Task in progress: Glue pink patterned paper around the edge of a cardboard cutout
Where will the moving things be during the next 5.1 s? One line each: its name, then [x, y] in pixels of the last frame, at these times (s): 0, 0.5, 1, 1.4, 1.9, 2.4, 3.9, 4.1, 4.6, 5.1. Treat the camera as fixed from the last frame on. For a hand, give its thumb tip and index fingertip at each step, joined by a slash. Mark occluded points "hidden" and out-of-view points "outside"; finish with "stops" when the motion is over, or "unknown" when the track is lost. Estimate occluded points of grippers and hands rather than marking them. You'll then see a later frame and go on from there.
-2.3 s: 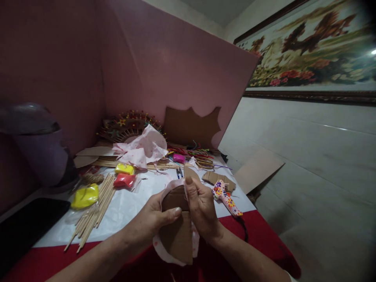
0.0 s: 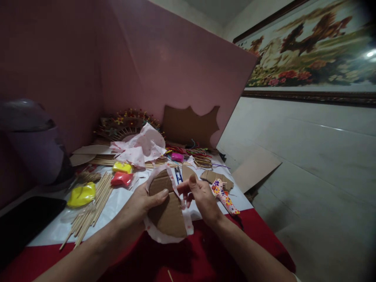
cardboard cutout covered in pink patterned paper: [167, 204] [165, 197] [169, 202] [169, 204] [166, 203] [166, 202] [163, 186] [162, 186] [174, 201] [175, 203]
left hand: [173, 190]/[171, 170] [169, 185]/[167, 169] [173, 191]/[172, 171] [175, 190]/[173, 171] [172, 189]/[170, 171] [174, 190]/[170, 171] [173, 192]/[176, 181] [174, 189]/[178, 185] [181, 201]/[186, 200] [183, 204]/[188, 200]
right hand: [192, 175]/[178, 195] [190, 192]/[187, 199] [182, 189]/[176, 207] [181, 192]/[184, 211] [176, 197]/[181, 213] [176, 186]/[183, 207] [180, 201]/[182, 206] [179, 202]/[181, 209] [183, 170]/[183, 184] [193, 163]/[181, 179]

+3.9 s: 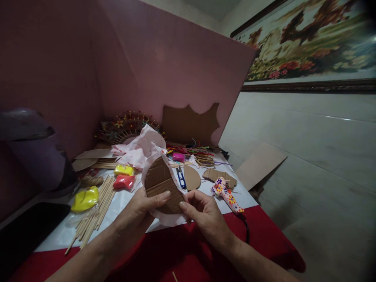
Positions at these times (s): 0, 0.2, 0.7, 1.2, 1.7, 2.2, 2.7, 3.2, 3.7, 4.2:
cardboard cutout covered in pink patterned paper: [163, 188] [162, 188] [175, 203] [175, 204] [176, 206] [165, 190] [163, 187] [162, 188] [164, 189] [164, 190]
floral hot glue gun: [224, 192] [224, 192] [224, 192] [224, 192] [224, 192] [222, 189] [230, 185] [247, 179] [212, 209] [207, 206]
left hand: [173, 193]/[176, 182] [174, 191]/[178, 186] [181, 203]/[188, 201] [184, 205]/[189, 201] [183, 207]/[189, 208] [175, 191]/[176, 184] [172, 190]/[171, 180] [174, 192]/[173, 182] [174, 192]/[174, 182] [174, 193]/[177, 185]
right hand: [181, 202]/[184, 207] [180, 203]/[183, 210] [183, 170]/[184, 184] [193, 163]/[182, 180] [187, 166]/[179, 175] [224, 187]/[226, 184] [231, 190]/[230, 183] [241, 183]/[236, 183] [207, 224]/[202, 227] [201, 221]/[197, 220]

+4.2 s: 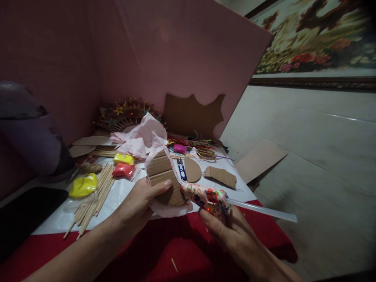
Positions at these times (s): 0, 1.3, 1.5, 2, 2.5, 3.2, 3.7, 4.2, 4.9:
floral hot glue gun: [209, 198] [212, 199] [211, 199] [214, 202] [214, 205] [216, 210] [213, 207] [217, 209] [217, 212]
left hand: [176, 184]/[179, 176] [177, 185]/[179, 175] [179, 186]/[181, 175] [177, 184]/[179, 175] [177, 183]/[179, 171] [178, 184]/[179, 171] [178, 185]/[180, 173] [176, 182]/[176, 169] [176, 182]/[178, 173]
right hand: [203, 212]/[198, 211] [204, 209]/[192, 195] [204, 211]/[194, 195] [206, 213]/[195, 205] [206, 217]/[195, 205] [207, 222]/[197, 204] [204, 219]/[193, 205] [209, 223]/[199, 206] [209, 224]/[198, 207]

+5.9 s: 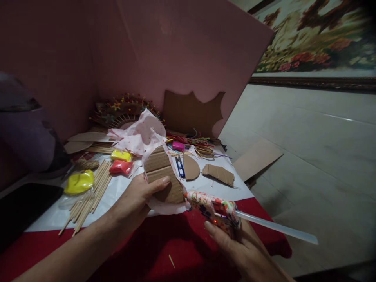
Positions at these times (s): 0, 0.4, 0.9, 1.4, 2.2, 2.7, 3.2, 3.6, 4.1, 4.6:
floral hot glue gun: [216, 207] [214, 206] [216, 210] [214, 207] [217, 212] [224, 208] [219, 187] [217, 180] [221, 184] [221, 184]
left hand: [174, 180]/[177, 167] [174, 179]/[177, 167] [175, 178]/[174, 165] [175, 179]/[176, 166] [173, 177]/[173, 166] [171, 178]/[173, 167] [172, 178]/[167, 160] [171, 176]/[168, 161] [176, 178]/[176, 161] [177, 181]/[183, 171]
right hand: [207, 217]/[195, 202] [207, 219]/[194, 200] [207, 222]/[195, 205] [205, 219]/[194, 205] [208, 225]/[196, 211] [213, 224]/[203, 214] unknown

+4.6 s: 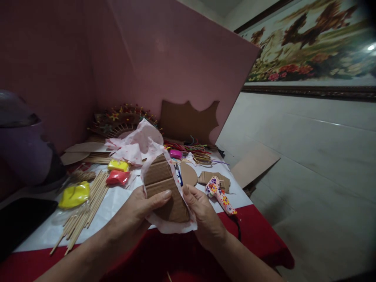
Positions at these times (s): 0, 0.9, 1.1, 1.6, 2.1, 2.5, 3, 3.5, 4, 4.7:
cardboard cutout covered in pink patterned paper: [166, 190] [164, 189] [163, 188] [162, 185] [163, 188] [161, 186] [160, 185] [163, 188] [168, 197] [174, 208]
left hand: [174, 192]/[180, 181] [174, 190]/[177, 178] [172, 189]/[173, 174] [172, 189]/[175, 176] [172, 188]/[176, 180] [171, 188]/[173, 181] [170, 186]/[171, 175] [173, 190]/[176, 183] [178, 199]/[182, 196] [184, 210]/[190, 212]
right hand: [184, 188]/[179, 197] [188, 182]/[181, 199] [185, 190]/[181, 201] [184, 190]/[180, 202] [181, 196]/[189, 214] [180, 197]/[186, 214] [183, 199]/[186, 220] [189, 195]/[183, 214] [182, 190]/[186, 206] [184, 171]/[184, 187]

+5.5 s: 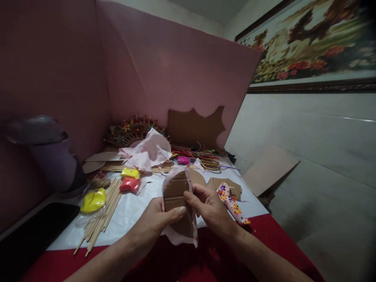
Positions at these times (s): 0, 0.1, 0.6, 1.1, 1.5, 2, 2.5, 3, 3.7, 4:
cardboard cutout covered in pink patterned paper: [179, 206] [185, 196] [191, 212] [182, 213] [184, 210] [188, 208] [191, 199] [192, 200] [184, 206] [187, 213]
left hand: [189, 208]/[194, 208] [187, 206]/[191, 207] [170, 192]/[173, 179] [183, 200]/[180, 192] [183, 201]/[181, 195] [180, 194]/[182, 201] [185, 203]/[180, 210] [184, 204]/[180, 207] [185, 203]/[184, 201] [188, 208]/[188, 206]
right hand: [186, 191]/[184, 197] [190, 187]/[187, 193] [203, 196]/[196, 195] [202, 198]/[192, 196] [194, 203]/[188, 200] [195, 197]/[191, 197] [199, 190]/[198, 194] [199, 190]/[197, 194] [203, 187]/[198, 193] [201, 191]/[202, 193]

